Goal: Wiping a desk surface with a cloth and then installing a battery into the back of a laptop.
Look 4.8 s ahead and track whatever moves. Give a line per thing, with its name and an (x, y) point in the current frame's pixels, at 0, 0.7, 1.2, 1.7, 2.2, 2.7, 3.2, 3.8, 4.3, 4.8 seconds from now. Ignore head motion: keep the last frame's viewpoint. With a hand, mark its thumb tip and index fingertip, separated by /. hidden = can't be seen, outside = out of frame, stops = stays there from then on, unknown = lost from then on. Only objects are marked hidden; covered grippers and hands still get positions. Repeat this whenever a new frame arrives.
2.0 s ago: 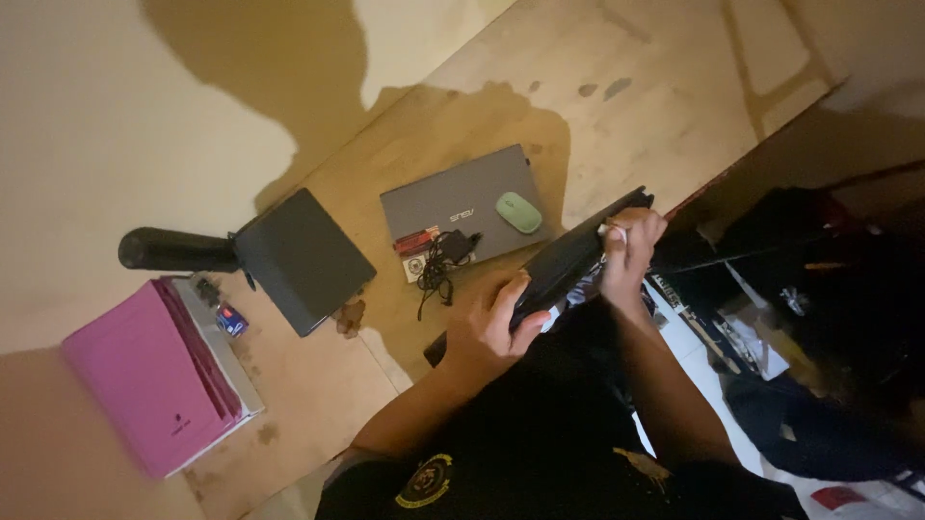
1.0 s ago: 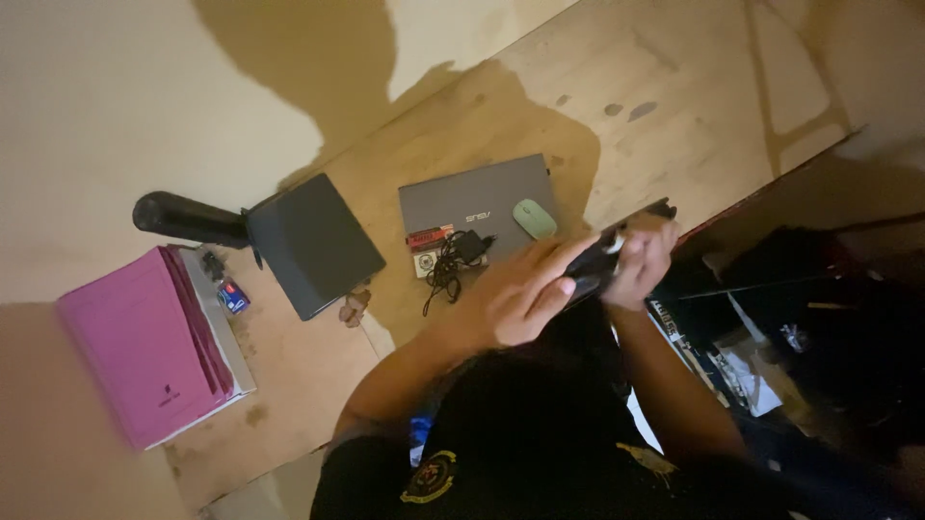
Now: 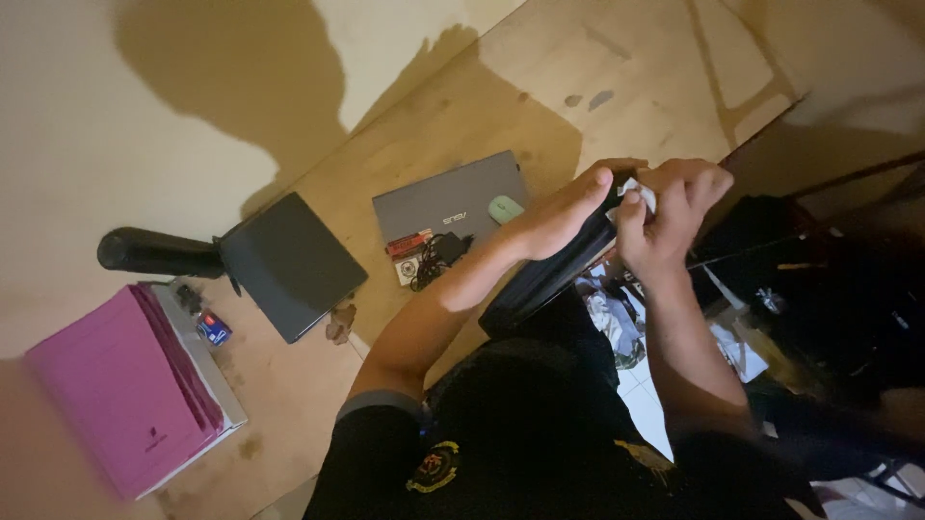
black zippered document case: (556, 264) (587, 243) (595, 242) (593, 242) (590, 248) (585, 250) (576, 256) (586, 246) (586, 239) (576, 243)
small white wiping cloth: (636, 196) (577, 271) (570, 293) (575, 285) (585, 277) (574, 283) (587, 260) (642, 209) (549, 292) (535, 288)
left hand: (604, 176)/(643, 164) (652, 173)/(667, 143) (663, 180)/(676, 149) (658, 172)/(669, 146) (649, 186)/(663, 153) (640, 187)/(657, 157) (636, 184)/(654, 153) (632, 172)/(649, 148) (636, 164)/(654, 144) (621, 174)/(648, 154)
right hand: (628, 194)/(641, 186) (537, 296)/(545, 291) (565, 290)/(570, 278) (565, 284)/(575, 272) (572, 280)/(583, 265) (563, 285)/(572, 264) (584, 265)/(600, 238) (645, 215)/(660, 184) (551, 298)/(583, 258) (545, 284)/(577, 245)

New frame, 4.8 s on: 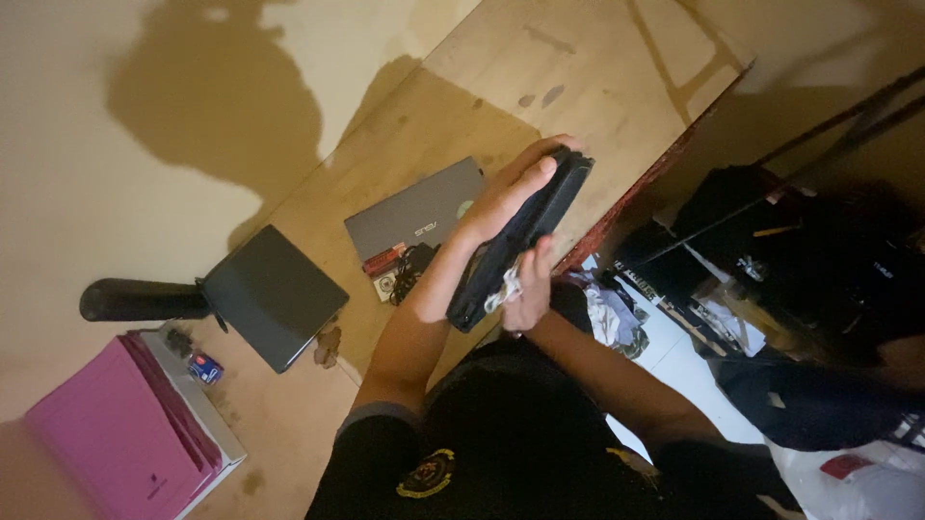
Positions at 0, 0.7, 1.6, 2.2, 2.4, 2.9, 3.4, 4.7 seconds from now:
black zippered document case: (520, 238) (515, 249) (505, 247) (496, 240) (492, 237) (487, 228) (482, 226) (523, 222)
small white wiping cloth: (504, 289) (576, 187) (570, 189) (568, 185) (563, 197) (566, 195) (555, 197) (549, 232)
left hand: (548, 167)/(575, 144) (541, 193)/(555, 148) (523, 198)/(539, 148) (506, 191)/(525, 144) (504, 193)/(525, 147) (484, 190)/(510, 147) (466, 194)/(490, 149) (550, 148)/(555, 111)
right hand: (513, 284)/(538, 241) (575, 181)/(595, 150) (569, 186)/(559, 170) (561, 170)/(573, 153) (555, 177)/(562, 163) (559, 195)/(572, 174) (547, 196)/(558, 169) (554, 231)/(571, 199)

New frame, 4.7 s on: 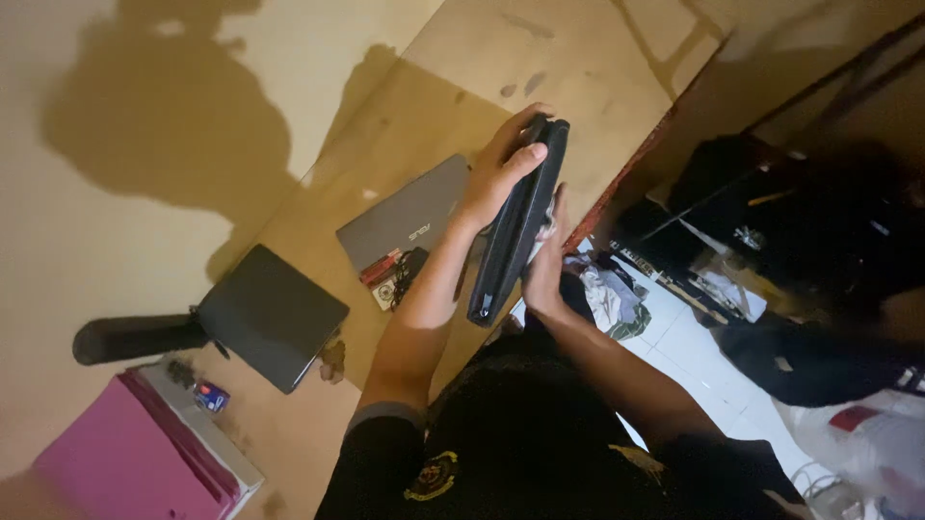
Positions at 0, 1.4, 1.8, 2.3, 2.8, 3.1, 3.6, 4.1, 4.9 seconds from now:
black zippered document case: (520, 224) (519, 239) (511, 239) (511, 245) (509, 244) (504, 245) (513, 239) (522, 235) (603, 182)
small white wiping cloth: (546, 228) (591, 177) hidden hidden hidden hidden hidden (573, 189) hidden
left hand: (542, 146)/(542, 107) (556, 190)/(569, 139) (540, 189)/(551, 138) (544, 192)/(554, 142) (540, 188)/(548, 141) (536, 191)/(546, 142) (548, 178)/(552, 128) (539, 180)/(540, 134) (561, 225)/(547, 229)
right hand: (552, 228)/(565, 193) (580, 177)/(610, 142) (553, 211)/(532, 212) (560, 194)/(543, 192) (545, 198)/(536, 189) (540, 164)/(534, 152) (549, 180)/(549, 154) (596, 155)/(566, 131) (705, 118)/(670, 129)

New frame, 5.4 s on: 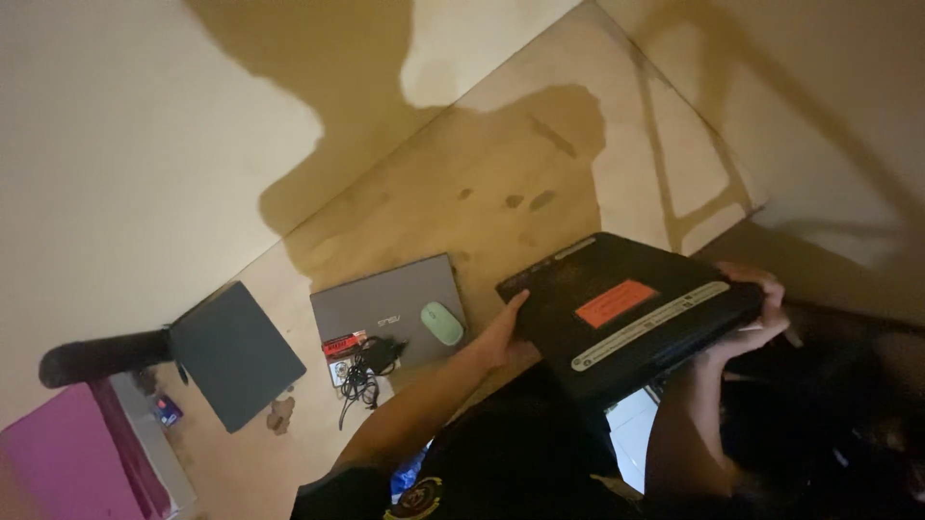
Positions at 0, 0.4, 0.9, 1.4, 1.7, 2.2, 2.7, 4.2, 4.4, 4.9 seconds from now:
black zippered document case: (624, 312) (597, 236) (587, 176) (606, 106) (606, 102) (594, 90) (600, 108) stops
small white wiping cloth: hidden (718, 248) hidden hidden hidden hidden hidden (453, 325) (439, 351) (367, 399)
gray ASUS laptop: (389, 319) (389, 319) (389, 319) (389, 319) (389, 319) (389, 319) (393, 309) (391, 358) (380, 393) (315, 453)
mint green computer mouse: (441, 322) (441, 322) (441, 322) (441, 322) (439, 321) (437, 320) (434, 318) (436, 355) (425, 384) (355, 435)
black charger with bundled cable: (370, 365) (370, 365) (370, 365) (370, 365) (370, 365) (370, 365) (368, 350) (384, 404) (376, 443) (309, 500)
left hand: (534, 305)/(544, 295) (515, 214)/(524, 226) (524, 152)/(493, 180) (557, 107)/(525, 107) (554, 141)/(534, 127) (498, 197)/(495, 180) (330, 313)/(311, 314) (369, 392)/(329, 392) (356, 434)/(317, 440) (290, 494)/(252, 502)
right hand: (777, 308)/(739, 282) (738, 233)/(704, 213) (611, 227)/(608, 230) (630, 175)/(623, 186) (635, 171)/(646, 187) (616, 159)/(629, 181) (575, 212)/(598, 217) (439, 344)/(454, 323) (428, 371)/(434, 351) (356, 424)/(371, 408)

